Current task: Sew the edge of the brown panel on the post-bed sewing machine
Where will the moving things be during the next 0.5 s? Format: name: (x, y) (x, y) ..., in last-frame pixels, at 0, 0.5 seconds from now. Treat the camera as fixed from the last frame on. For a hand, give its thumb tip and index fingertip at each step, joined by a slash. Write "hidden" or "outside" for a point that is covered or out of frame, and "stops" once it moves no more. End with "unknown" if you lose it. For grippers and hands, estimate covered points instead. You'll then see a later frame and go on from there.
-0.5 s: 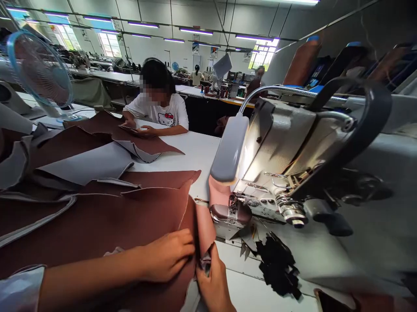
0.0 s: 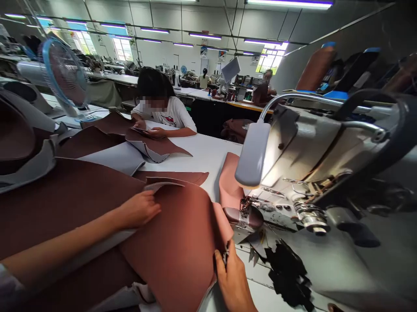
brown panel with gray backing: (171, 244) (138, 244)
left hand: (161, 207)/(152, 215) (187, 215)/(198, 231)
right hand: (220, 249)/(219, 242) (194, 230)/(194, 222)

